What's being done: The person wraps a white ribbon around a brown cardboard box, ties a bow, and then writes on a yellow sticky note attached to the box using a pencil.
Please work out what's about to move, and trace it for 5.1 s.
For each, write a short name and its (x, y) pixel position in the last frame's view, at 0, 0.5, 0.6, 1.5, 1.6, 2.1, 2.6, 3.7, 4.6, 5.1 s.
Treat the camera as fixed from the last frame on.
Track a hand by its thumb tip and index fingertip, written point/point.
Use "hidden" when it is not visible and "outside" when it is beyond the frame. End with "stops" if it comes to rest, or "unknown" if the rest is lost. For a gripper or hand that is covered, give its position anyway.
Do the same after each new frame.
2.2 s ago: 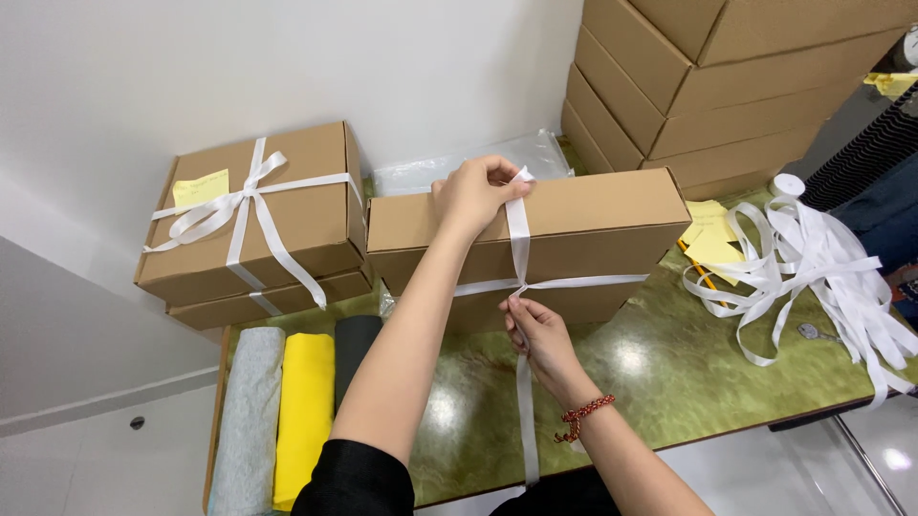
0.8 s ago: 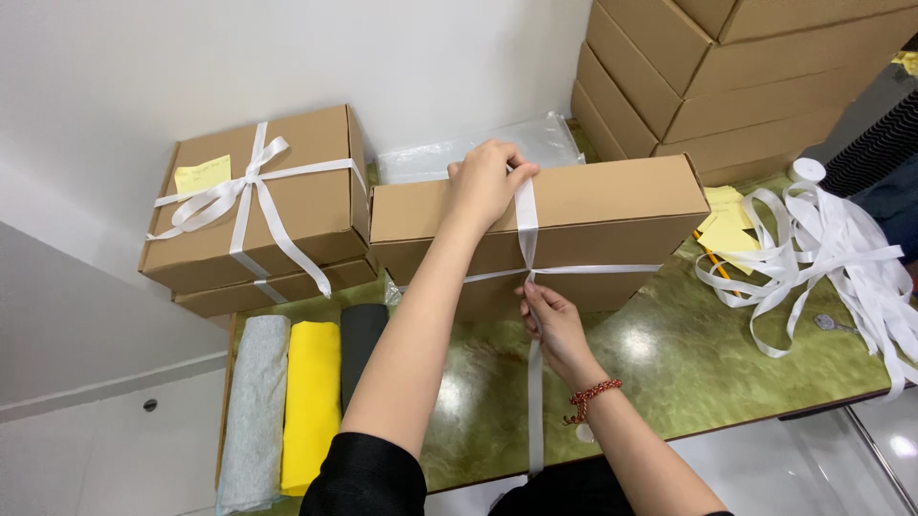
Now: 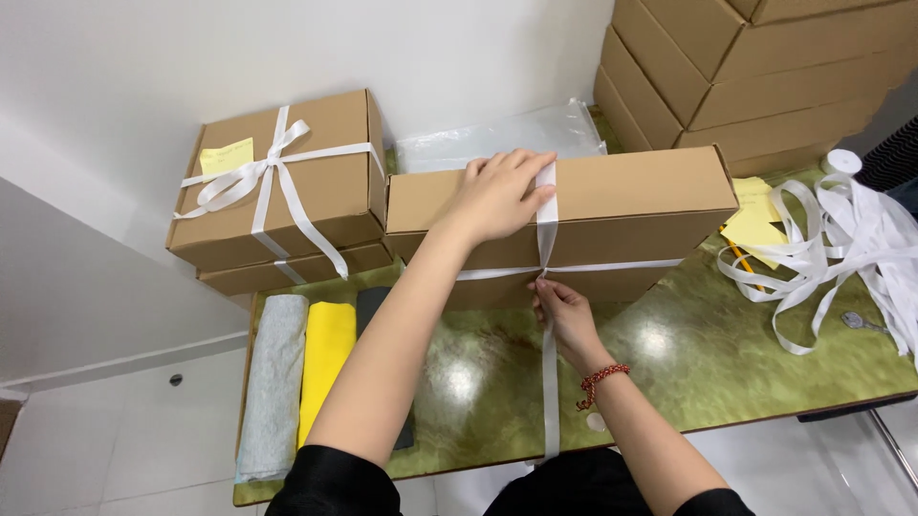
brown cardboard box: (556, 226) (559, 223) (560, 220) (487, 179) (478, 183) (466, 216) (459, 360) (570, 328) (583, 331) (578, 320)
white ribbon: (545, 269) (545, 270) (544, 269) (475, 210) (463, 216) (411, 302) (453, 295) (572, 331) (578, 323) (570, 315)
left hand: (548, 189)/(553, 158) (562, 246)/(554, 157) (560, 242)/(554, 157) (433, 138)/(428, 78) (411, 141)/(415, 88) (342, 267)/(348, 125) (442, 403)/(441, 315) (576, 428)/(590, 406) (451, 330)/(463, 350) (458, 316)/(462, 327)
right hand: (539, 282)/(528, 286) (536, 302)/(531, 306) (535, 303)/(531, 306) (543, 288)/(542, 289) (539, 280)/(535, 280) (552, 234)/(531, 232) (534, 225)/(502, 225) (570, 331)/(565, 315) (574, 318)/(583, 303) (565, 316)/(573, 302)

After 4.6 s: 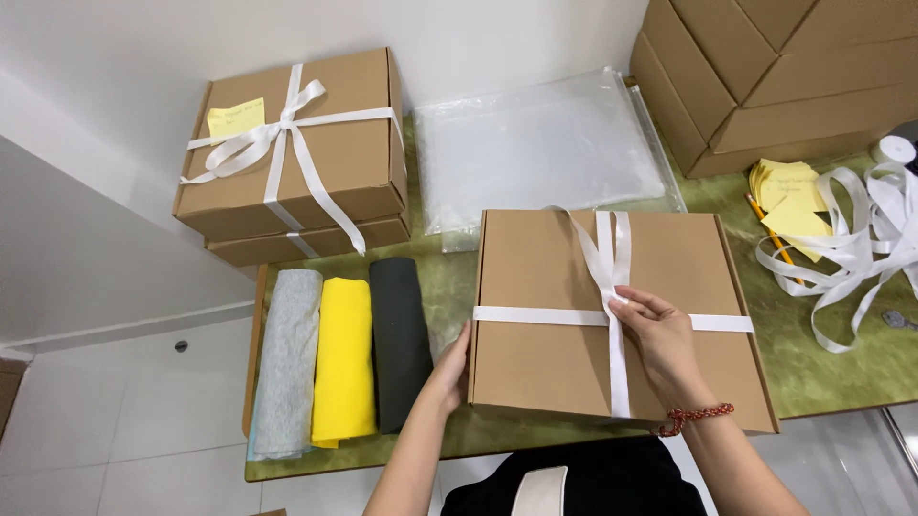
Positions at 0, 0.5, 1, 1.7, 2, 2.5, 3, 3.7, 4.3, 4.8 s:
white ribbon: (612, 310) (603, 301) (603, 301) (601, 301) (597, 307) (597, 312) (592, 313) (591, 312) (601, 308) (601, 310)
left hand: (477, 311)/(486, 331) (483, 296)/(484, 307) (484, 292)/(455, 277) (602, 310)/(600, 314) (592, 306)/(596, 307) (593, 305)/(589, 305) (610, 315)/(600, 310) (609, 319)/(598, 314) (614, 315)/(603, 315) (610, 324)/(600, 317)
right hand: (608, 305)/(618, 289) (598, 301)/(606, 286) (598, 303)/(606, 288) (608, 291)/(613, 277) (609, 325)/(604, 313) (572, 420)/(561, 403) (584, 428)/(569, 405) (604, 222)/(603, 203) (614, 209)/(610, 208) (617, 215)/(615, 196)

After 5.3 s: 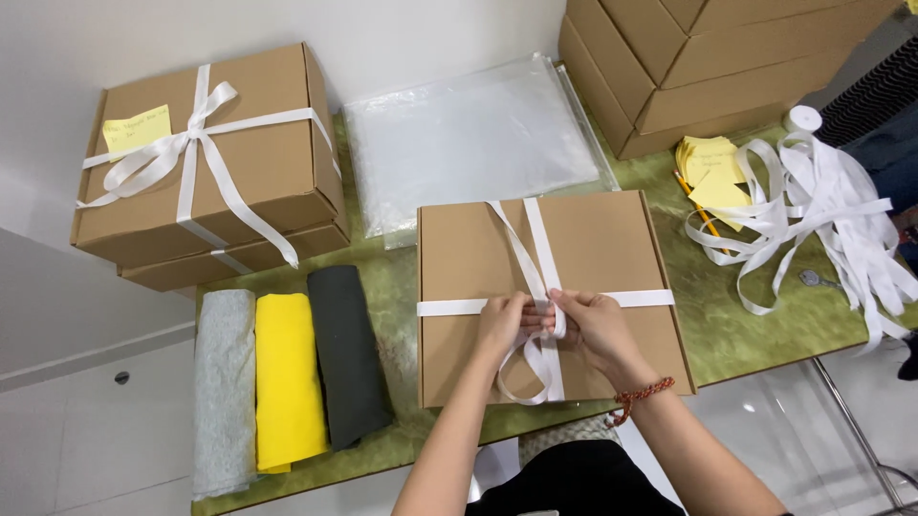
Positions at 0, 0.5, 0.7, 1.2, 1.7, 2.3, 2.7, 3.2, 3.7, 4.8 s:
left hand: (547, 296)/(554, 303) (542, 301)/(545, 304) (548, 303)/(538, 299) (550, 303)/(541, 300) (540, 301)/(531, 295) (539, 303)/(534, 299) (542, 308)/(539, 299) (519, 308)/(519, 307) (519, 303)/(512, 302) (511, 262)/(516, 270)
right hand: (550, 293)/(545, 299) (534, 378)/(539, 385) (546, 330)/(553, 339) (507, 249)/(518, 247) (631, 235)/(625, 228) (537, 263)/(550, 270) (542, 292)/(558, 305) (571, 314)/(579, 323) (564, 309)/(578, 319) (543, 303)/(540, 322)

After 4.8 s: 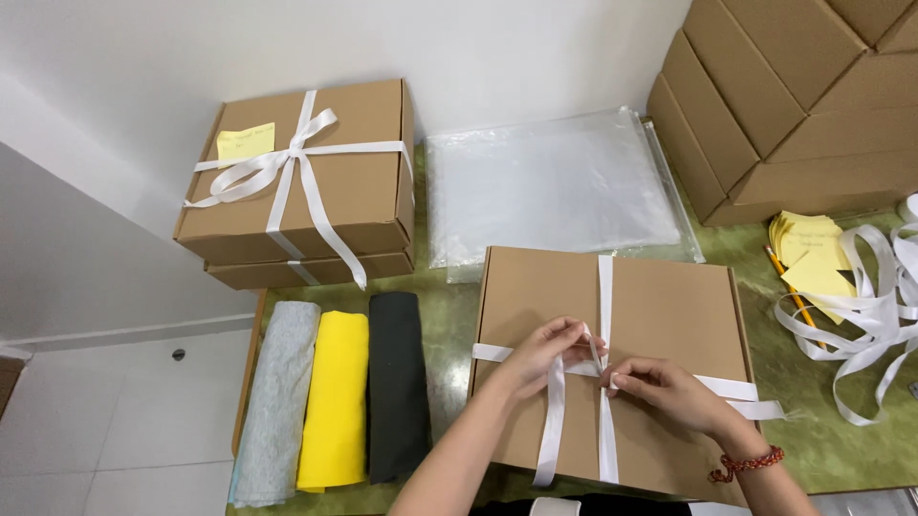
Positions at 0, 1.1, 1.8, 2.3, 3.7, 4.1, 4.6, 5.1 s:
white ribbon: (602, 368) (608, 372) (596, 374) (603, 375) (612, 403) (598, 402) (573, 391) (560, 381)
left hand: (584, 328)/(588, 337) (612, 365)/(614, 363) (602, 353)/(605, 348) (553, 312)/(563, 327) (593, 425)/(596, 407) (599, 470)/(574, 396) (575, 473)/(567, 454) (541, 415)/(530, 392)
right hand: (614, 379)/(607, 397) (638, 354)/(623, 348) (623, 399)/(629, 403) (645, 390)/(651, 398) (717, 470)/(689, 371) (623, 401)/(623, 396) (545, 397)/(544, 411) (534, 384)/(531, 397)

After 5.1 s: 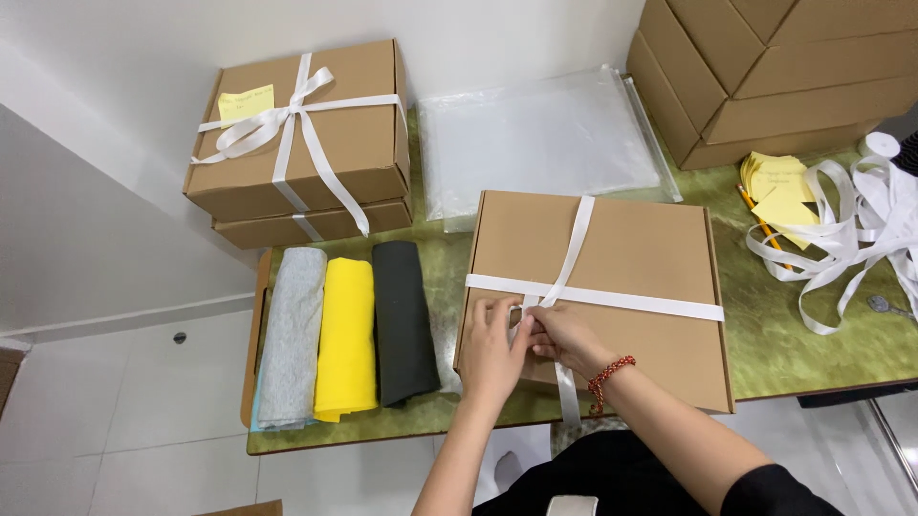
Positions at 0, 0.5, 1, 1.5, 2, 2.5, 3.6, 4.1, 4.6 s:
white ribbon: (546, 300) (540, 290) (538, 285) (548, 259) (548, 276) (555, 252) (556, 275) stops
left hand: (529, 322)/(519, 304) (523, 314)/(529, 306) (519, 290)/(506, 281) (536, 210)/(557, 233) (545, 205)/(562, 212) (551, 212)/(526, 190) (551, 277)/(558, 278) (551, 280)/(559, 281) (560, 286)/(566, 289)
right hand: (523, 310)/(521, 323) (546, 277)/(548, 288) (524, 232)/(531, 225) (572, 156)/(596, 138) (533, 305)/(530, 300) (695, 180)/(690, 175) (586, 238)/(580, 240) (594, 231)/(588, 231) (596, 229)/(588, 239)

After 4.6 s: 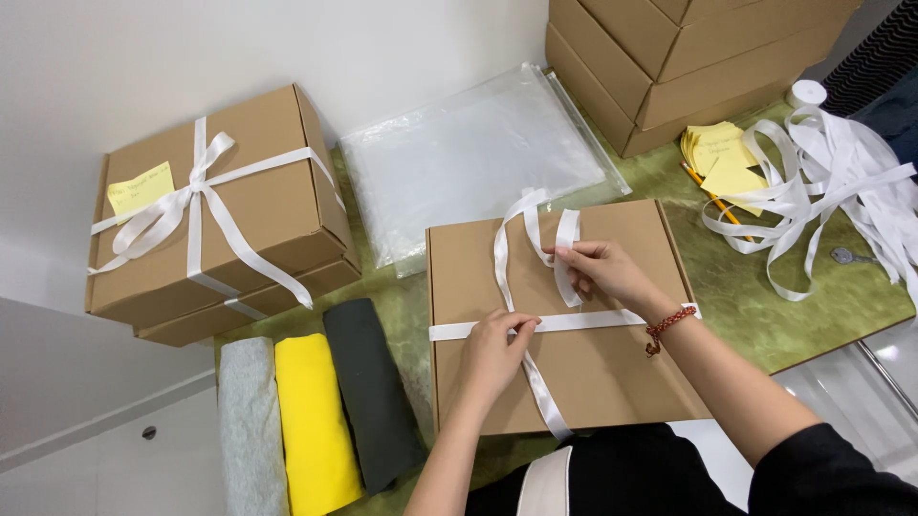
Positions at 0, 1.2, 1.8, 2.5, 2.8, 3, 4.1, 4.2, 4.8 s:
white ribbon: (525, 308) (547, 316) (558, 333) (565, 339) (558, 335) (548, 328) stops
left hand: (531, 324)/(538, 324) (580, 339)/(577, 337) (528, 359)/(544, 369) (565, 393)/(553, 395) (566, 399)/(559, 377) (566, 392)/(547, 375) (571, 392)/(541, 340) (574, 388)/(548, 343) (541, 355)/(520, 335)
right hand: (555, 251)/(549, 261) (609, 309)/(610, 260) (572, 422)/(561, 417) (590, 456)/(574, 456) (580, 449)/(561, 455) (587, 343)/(568, 361) (525, 293)/(527, 281) (524, 290)/(527, 278) (552, 265)/(551, 267)

